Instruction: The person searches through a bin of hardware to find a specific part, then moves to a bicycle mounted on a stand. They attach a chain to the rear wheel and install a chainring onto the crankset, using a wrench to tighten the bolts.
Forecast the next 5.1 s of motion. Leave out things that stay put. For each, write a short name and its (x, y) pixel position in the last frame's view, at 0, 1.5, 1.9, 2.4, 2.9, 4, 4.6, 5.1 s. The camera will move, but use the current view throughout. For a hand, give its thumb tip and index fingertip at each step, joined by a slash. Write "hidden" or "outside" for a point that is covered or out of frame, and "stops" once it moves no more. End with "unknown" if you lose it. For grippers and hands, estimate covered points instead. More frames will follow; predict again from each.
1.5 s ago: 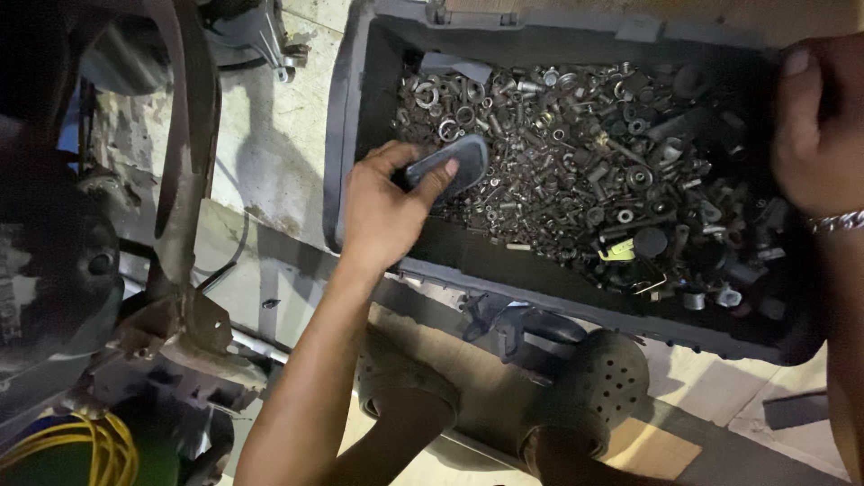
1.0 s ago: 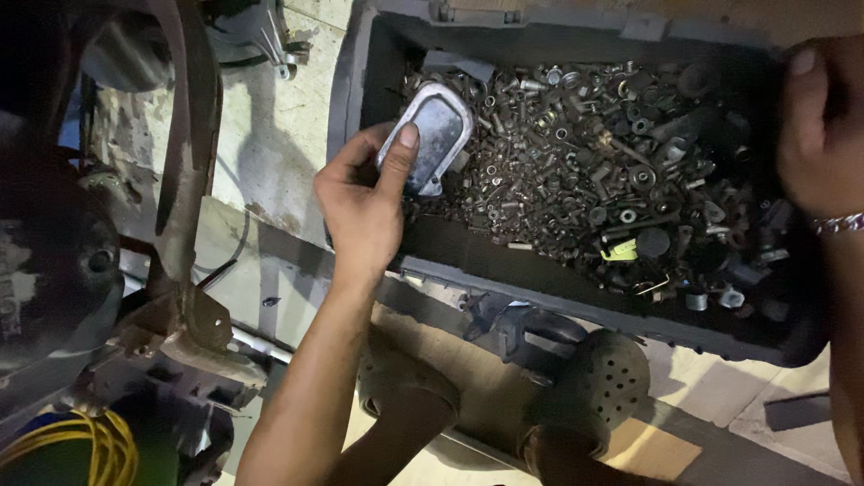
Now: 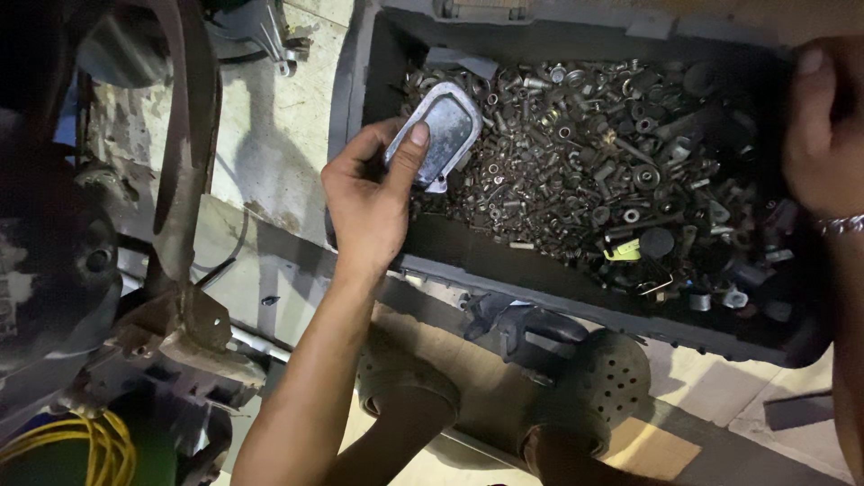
oval metal cover: (437, 132) (439, 183) (598, 123) (501, 179) (468, 169) (492, 210) (564, 87) (512, 146)
gray plastic hardware bin: (578, 175) (614, 188) (622, 185) (610, 187) (620, 182) (614, 177) (617, 179) (621, 178)
left hand: (419, 134)/(419, 134) (457, 208)/(413, 105) (619, 142)/(604, 75) (513, 207)/(508, 151) (472, 197)/(460, 118) (499, 248)/(474, 207) (577, 106)/(561, 51) (554, 184)/(515, 175)
right hand: (818, 85)/(798, 83) outside outside (835, 240)/outside outside (826, 237)/outside (830, 234)/outside (823, 238)/outside

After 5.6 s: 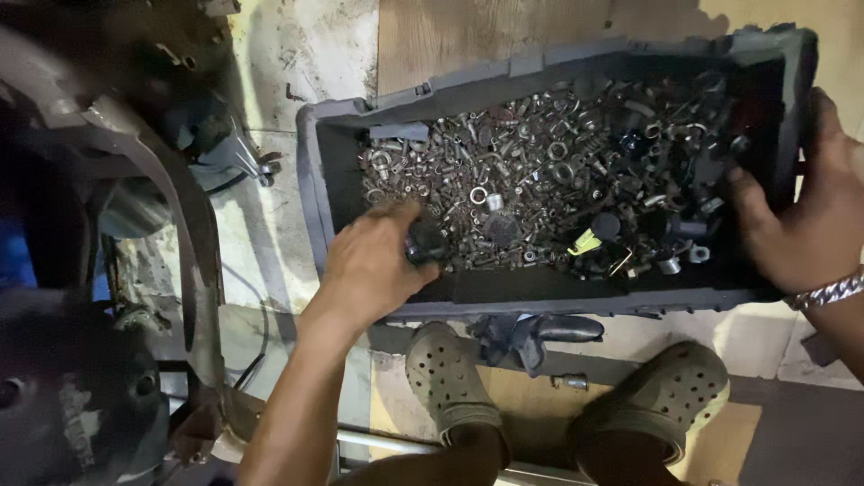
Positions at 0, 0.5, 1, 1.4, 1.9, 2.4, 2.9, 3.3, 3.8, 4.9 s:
oval metal cover: (425, 242) (418, 219) (418, 219) (421, 220) (519, 164) (450, 208) (436, 228) (544, 242) (530, 329) (631, 355)
left hand: (435, 271)/(421, 205) (427, 248)/(414, 193) (426, 250)/(411, 196) (429, 251)/(414, 195) (510, 203)/(525, 144) (456, 228)/(443, 192) (442, 253)/(425, 194) (457, 218)/(462, 173) (464, 265)/(491, 214) (420, 253)/(412, 232)
right hand: (737, 179)/(810, 92) (736, 172)/(813, 97) (735, 175)/(799, 99) (732, 172)/(801, 96) (739, 174)/(814, 89) (746, 176)/(836, 94) (491, 330)/(505, 246) (535, 300)/(553, 251) (556, 390)/(558, 347) (655, 427)/(670, 379)

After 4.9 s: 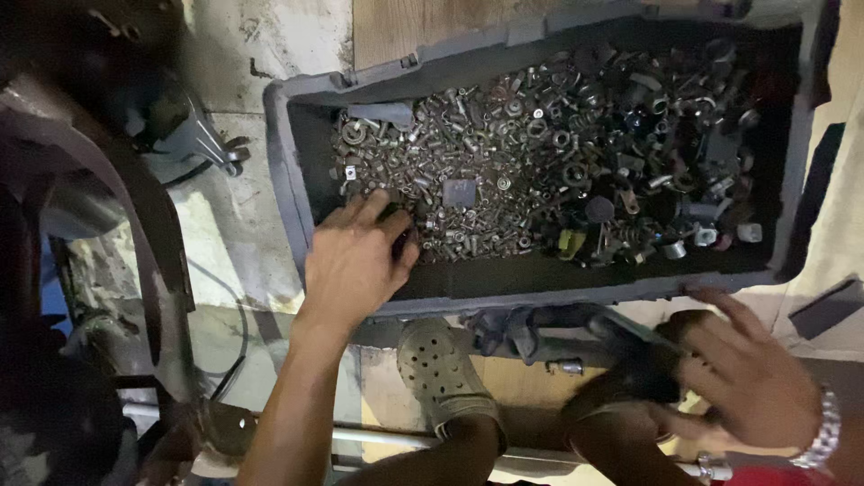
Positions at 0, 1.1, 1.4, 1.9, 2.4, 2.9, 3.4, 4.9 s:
oval metal cover: (632, 343) (626, 336) (621, 334) (623, 333) (621, 331) (624, 331) (622, 328) (620, 325)
left hand: (412, 245)/(402, 223) (473, 192)/(480, 160) (513, 208)/(572, 190) (416, 247)/(426, 210) (406, 245)/(407, 211) (403, 241)/(406, 204) (414, 244)/(414, 204) (560, 182)/(579, 153)
right hand: (658, 415)/(673, 367) (668, 405)/(669, 358) (667, 404)/(664, 353) (666, 407)/(669, 355) (662, 401)/(670, 352) (664, 401)/(670, 351) (670, 398)/(677, 352) (657, 393)/(658, 348)

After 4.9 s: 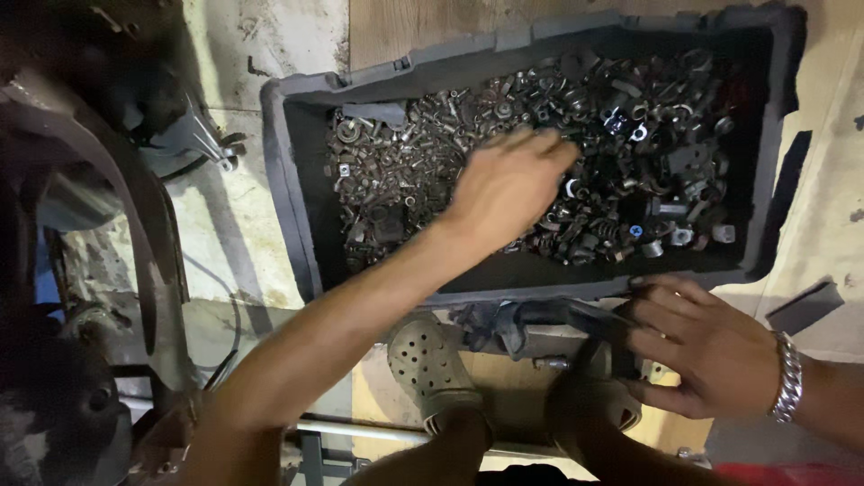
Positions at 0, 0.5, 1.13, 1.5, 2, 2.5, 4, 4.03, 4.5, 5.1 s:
small metal clip nut: hidden (573, 195) (465, 187) (450, 188) hidden hidden (340, 351) (340, 351) hidden hidden
left hand: (546, 184)/(565, 156) (563, 206)/(579, 177) (464, 197)/(472, 175) (446, 198)/(452, 184) (408, 235)/(405, 211) (417, 254)/(408, 231) (346, 358)/(360, 335) (350, 358)/(361, 331) (512, 190)/(545, 124) (490, 251)/(493, 226)

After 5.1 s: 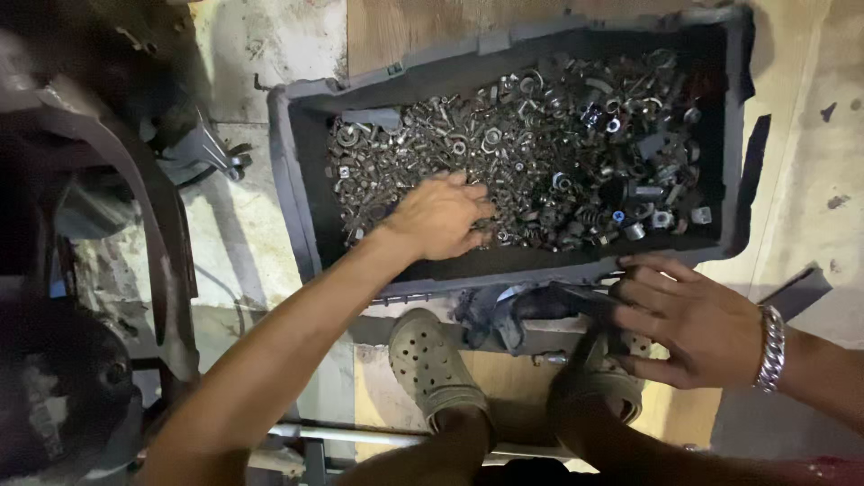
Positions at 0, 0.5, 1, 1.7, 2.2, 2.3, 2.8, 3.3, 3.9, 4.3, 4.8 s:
left hand: (481, 243)/(483, 220) (392, 242)/(390, 212) (373, 231)/(369, 206) (589, 198)/(687, 175) (456, 212)/(472, 207) (448, 215)/(447, 213) (388, 227)/(391, 215) (495, 212)/(535, 182) (439, 202)/(445, 179) (565, 236)/(643, 227) (413, 220)/(456, 208)
right hand: (631, 362)/(626, 324) (632, 366)/(631, 325) (632, 368)/(632, 325) (610, 366)/(610, 321) (609, 376)/(618, 324) (624, 375)/(630, 321) (613, 372)/(614, 326) (609, 365)/(612, 324) (607, 364)/(612, 327) (608, 362)/(614, 324) (604, 359)/(607, 321)

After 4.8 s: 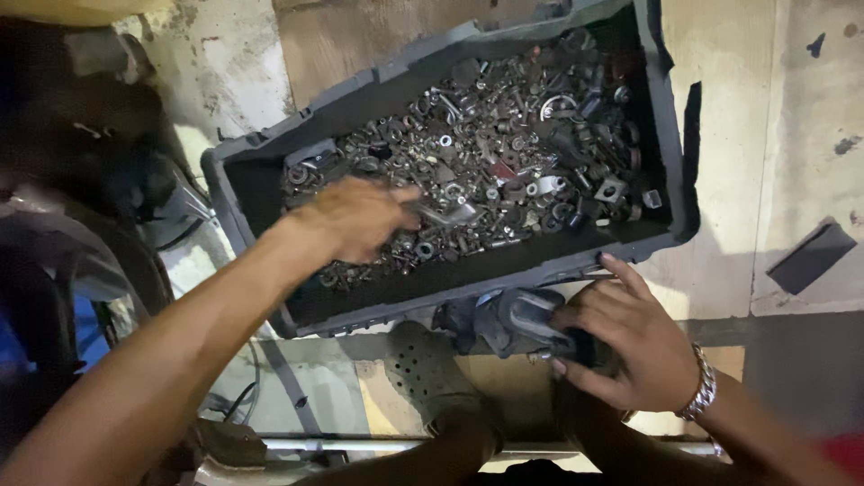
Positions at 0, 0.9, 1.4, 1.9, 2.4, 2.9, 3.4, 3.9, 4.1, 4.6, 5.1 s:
oval metal cover: (537, 320) (542, 314) (543, 311) (540, 308) (534, 311) (540, 312) (536, 309) (529, 311) (538, 317) (561, 350) (611, 356)
square silver clip nut: (652, 200) (652, 200) (652, 200) (652, 200) (652, 200) (652, 200) (652, 200) (652, 200) (642, 192) (608, 224) (646, 300)
left hand: (365, 247)/(410, 226) (447, 167)/(499, 146) (470, 253)/(534, 232) (379, 261)/(407, 242) (354, 198)/(359, 180) (475, 180)/(498, 152) (511, 228)/(576, 191) (638, 223)/(631, 175) (639, 214)/(631, 183) (596, 234)/(612, 211) (626, 330)/(644, 284)
right hand: (560, 365)/(558, 325) (556, 361)/(560, 318) (556, 359)/(563, 316) (554, 356)/(556, 316) (552, 359)/(550, 320) (556, 363)/(558, 319) (553, 358)/(558, 312) (550, 356)/(552, 310) (554, 363)/(555, 321) (622, 381)/(604, 354) (642, 326)/(623, 313)

